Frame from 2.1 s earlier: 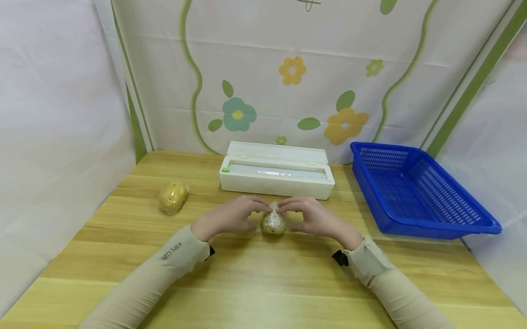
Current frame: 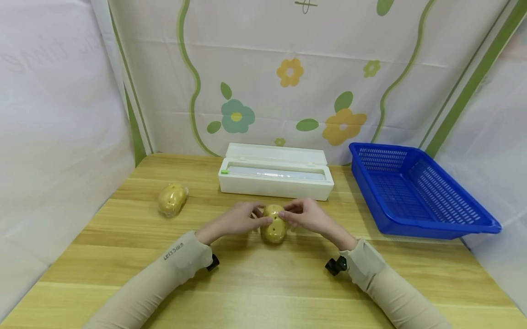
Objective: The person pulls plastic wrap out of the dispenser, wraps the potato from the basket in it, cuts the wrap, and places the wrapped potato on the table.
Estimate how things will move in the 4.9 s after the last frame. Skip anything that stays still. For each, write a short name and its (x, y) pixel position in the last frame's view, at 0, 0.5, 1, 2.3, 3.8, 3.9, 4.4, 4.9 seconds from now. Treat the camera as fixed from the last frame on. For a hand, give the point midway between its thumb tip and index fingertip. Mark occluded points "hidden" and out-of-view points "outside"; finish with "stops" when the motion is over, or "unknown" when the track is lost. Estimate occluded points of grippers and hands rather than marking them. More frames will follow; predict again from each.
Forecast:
left hand: (270, 214) (272, 220) (275, 229) (274, 227) (278, 225) (279, 225) (267, 220) unknown
right hand: (280, 214) (279, 221) (276, 224) (275, 223) (279, 223) (280, 223) (291, 215) unknown

